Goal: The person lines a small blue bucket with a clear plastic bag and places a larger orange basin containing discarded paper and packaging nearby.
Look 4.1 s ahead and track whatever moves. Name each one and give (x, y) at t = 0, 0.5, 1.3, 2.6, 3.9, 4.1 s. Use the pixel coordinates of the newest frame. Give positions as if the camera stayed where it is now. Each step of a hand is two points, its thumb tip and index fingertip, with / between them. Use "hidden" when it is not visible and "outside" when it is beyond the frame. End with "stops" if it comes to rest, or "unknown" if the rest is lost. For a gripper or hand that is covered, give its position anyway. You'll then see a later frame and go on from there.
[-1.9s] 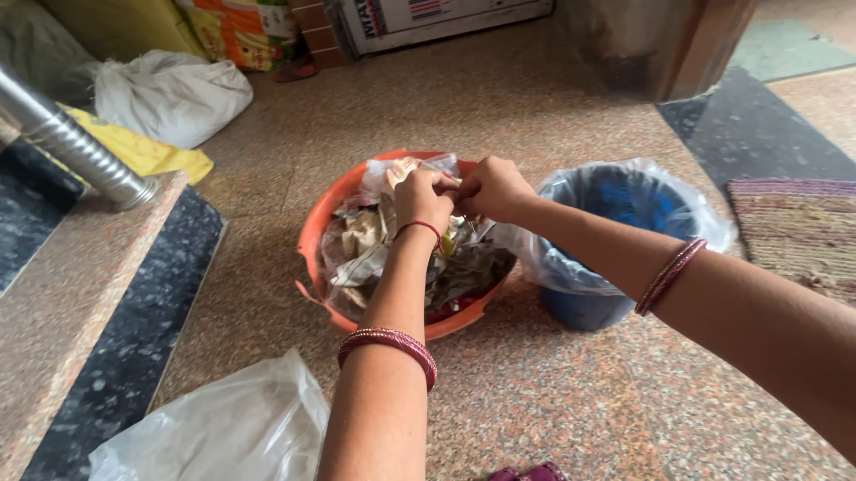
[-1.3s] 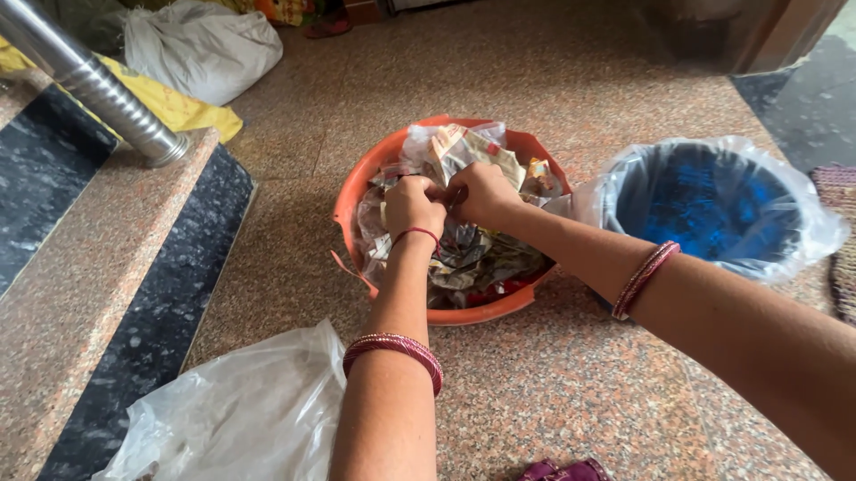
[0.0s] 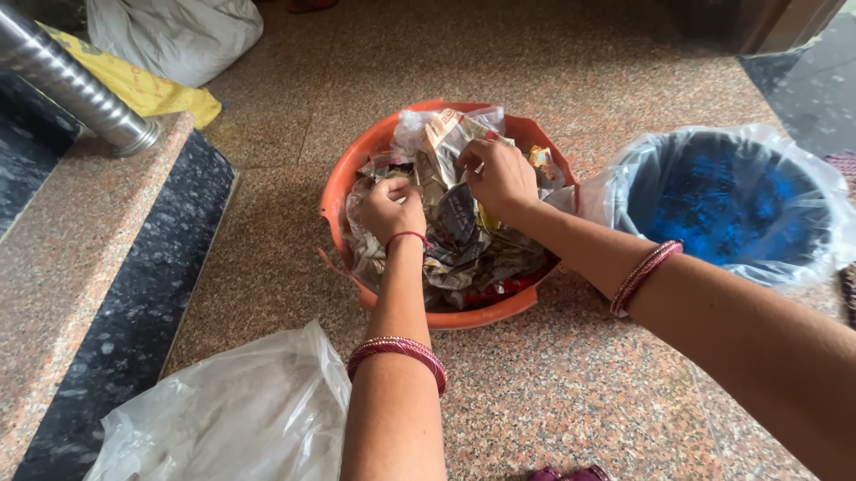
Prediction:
small blue bucket lined with a clear plastic bag: (716, 214) (716, 214) (716, 214) (693, 277) (713, 261) (719, 243)
left hand: (414, 188)/(408, 185) (477, 156)/(463, 156) (608, 137)/(593, 136) (648, 285)/(638, 266) (670, 238)/(652, 237) (690, 200)/(666, 213)
right hand: (473, 168)/(463, 161) (511, 158)/(499, 157) (618, 154)/(612, 152) (641, 271)/(645, 267) (656, 274)/(655, 262) (657, 243)/(661, 238)

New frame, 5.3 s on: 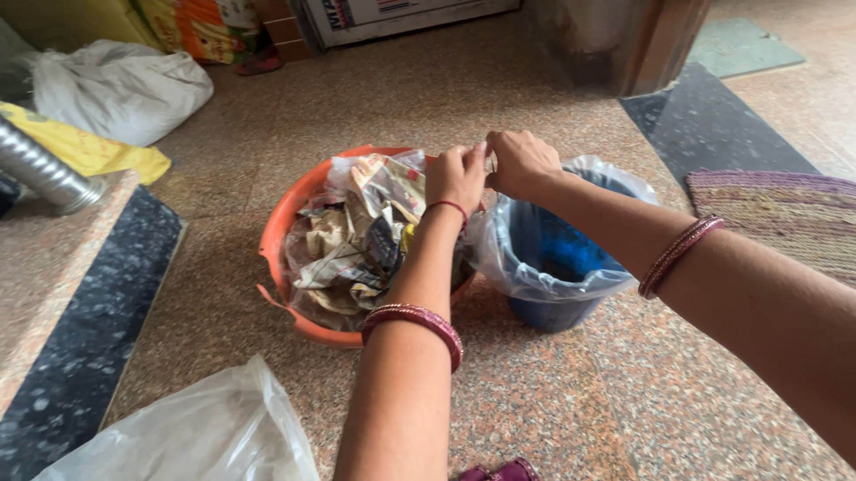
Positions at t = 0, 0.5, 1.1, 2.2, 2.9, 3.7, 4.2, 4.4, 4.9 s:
small blue bucket lined with a clear plastic bag: (562, 251) (562, 251) (562, 251) (562, 251) (562, 251) (562, 251) (574, 243) (578, 255) (602, 283)
left hand: (483, 142)/(477, 160) (391, 191)/(389, 193) (343, 231)/(344, 227) (399, 196)/(389, 192) (498, 173)/(486, 171) (550, 213)/(540, 204) (543, 239)/(542, 232) (545, 258)/(544, 249) (569, 275)/(563, 280)
right hand: (482, 179)/(491, 155) (411, 194)/(408, 187) (367, 208)/(369, 203) (408, 207)/(405, 195) (499, 184)/(496, 179) (550, 220)/(552, 213) (546, 248)/(551, 243) (549, 271)/(554, 264) (565, 288)/(571, 278)

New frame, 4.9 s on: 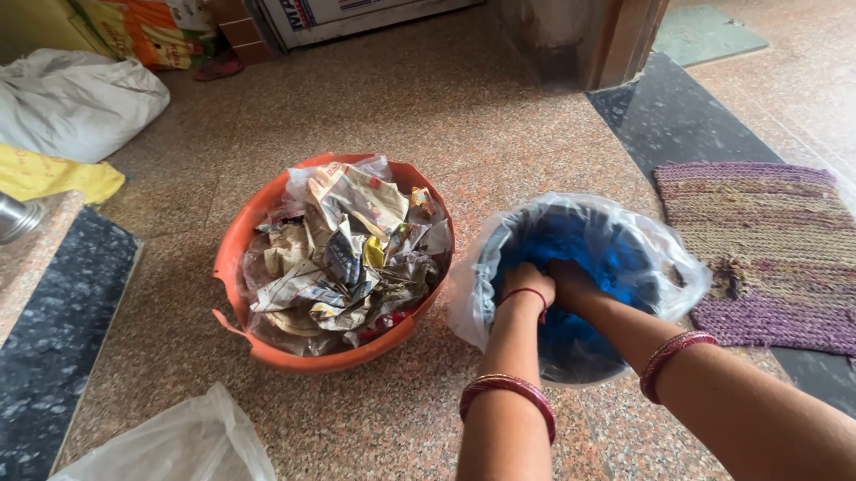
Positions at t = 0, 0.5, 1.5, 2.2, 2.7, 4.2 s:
small blue bucket lined with a clear plastic bag: (575, 287) (584, 292) (543, 250) stops
left hand: (543, 279)/(537, 285) (548, 275)/(541, 279) (549, 212)/(528, 229) (477, 165)/(474, 181) (402, 222)/(402, 220) (305, 238)/(290, 232)
right hand: (541, 292)/(547, 281) (539, 310)/(548, 298) (534, 246)/(545, 243) (492, 195)/(495, 197) (402, 203)/(400, 194) (338, 212)/(345, 208)

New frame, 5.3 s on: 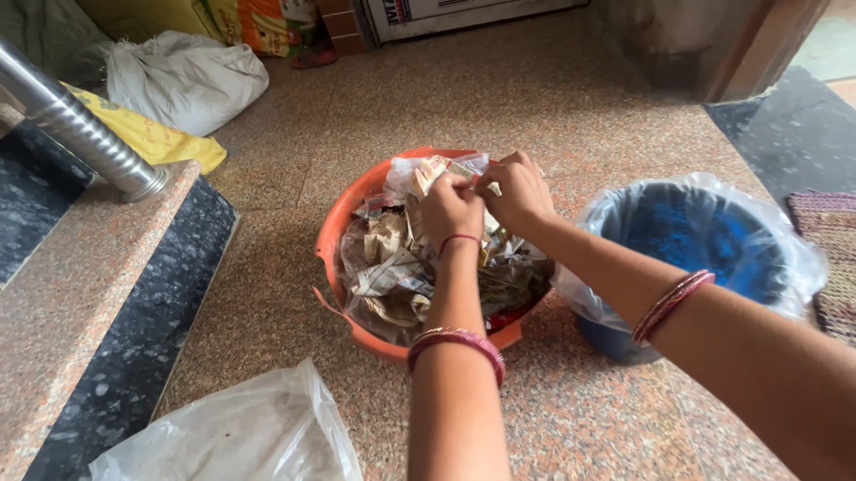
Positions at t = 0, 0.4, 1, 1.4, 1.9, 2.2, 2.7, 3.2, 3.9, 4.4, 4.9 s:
small blue bucket lined with a clear plastic bag: (682, 265) (682, 265) (682, 265) (682, 265) (682, 265) (688, 276) (698, 320) (691, 331) (685, 344) (669, 348) (662, 303)
left hand: (467, 190)/(467, 184) (531, 179)/(527, 176) (636, 179)/(639, 178) (635, 221)/(636, 220) (653, 237)/(650, 234) (640, 270)/(632, 265) (640, 291)/(627, 293) (622, 296)/(609, 300) (614, 274)/(591, 300) (605, 278)/(586, 304) (630, 256)/(608, 283)
right hand: (480, 197)/(480, 188) (542, 192)/(535, 182) (643, 212)/(644, 207) (669, 244)/(682, 243) (656, 254)/(661, 253) (664, 277)/(661, 274) (657, 315)/(655, 309) (637, 311)/(636, 301) (633, 346)/(639, 294) (649, 360)/(638, 351) (643, 291)/(639, 290)

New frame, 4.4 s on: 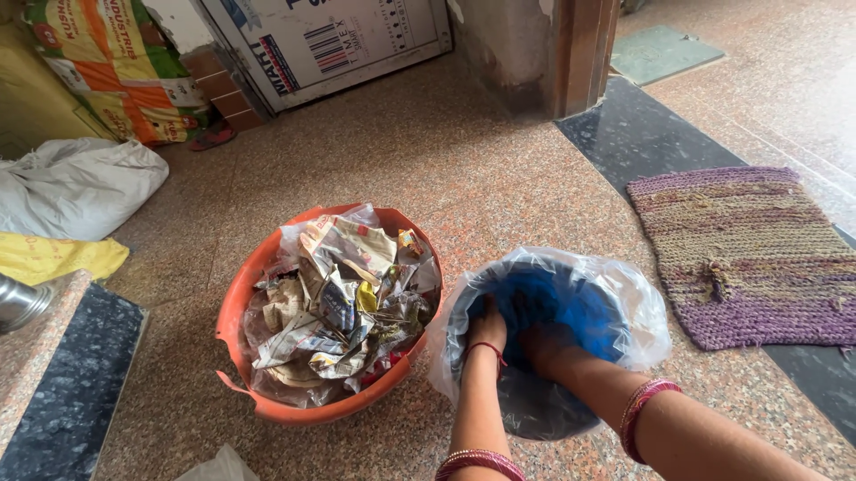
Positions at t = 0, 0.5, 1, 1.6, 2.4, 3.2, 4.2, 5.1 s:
small blue bucket lined with a clear plastic bag: (546, 342) (527, 305) (498, 297) (490, 295) (490, 295) (490, 295) (490, 295) (520, 311)
left hand: (490, 292)/(488, 318) (499, 270)/(494, 296) (490, 243)/(486, 261) (403, 222)/(406, 225) (309, 257)/(311, 255) (316, 271)/(318, 270) (422, 264)/(415, 251) (464, 287)/(454, 267)
right hand: (538, 356)/(531, 350) (519, 297)/(518, 296) (496, 262)/(504, 262) (410, 230)/(413, 238) (329, 255)/(332, 247) (339, 267)/(321, 243) (435, 268)/(417, 249) (506, 245)/(499, 234)

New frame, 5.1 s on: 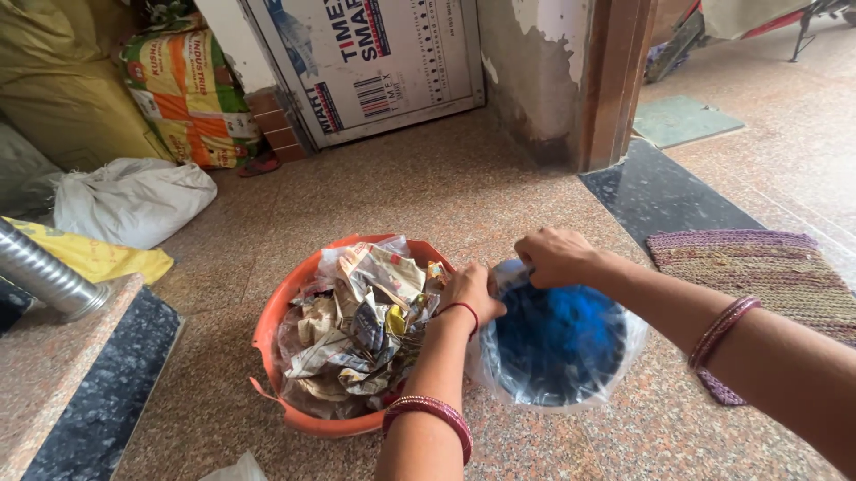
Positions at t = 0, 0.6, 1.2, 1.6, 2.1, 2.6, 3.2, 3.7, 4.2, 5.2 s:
small blue bucket lined with a clear plastic bag: (551, 334) (546, 338) (548, 329) (536, 320) (541, 335) (433, 304) (265, 278) (301, 251) (331, 242) (351, 221)
left hand: (499, 309)/(490, 291) (491, 303)/(482, 289) (492, 275)/(482, 264) (487, 267)/(479, 258) (476, 270)/(472, 257) (356, 192)/(355, 204) (325, 208)/(308, 199) (367, 238)/(367, 223) (376, 224)/(372, 184) (268, 226)/(241, 253)
right hand: (540, 275)/(533, 264) (524, 288)/(511, 261) (518, 268)/(509, 243) (504, 314)/(510, 317) (541, 344)/(540, 335) (411, 244)/(423, 232) (351, 214)/(343, 219) (399, 237)/(385, 242) (429, 248)/(412, 245) (433, 253)/(409, 248)

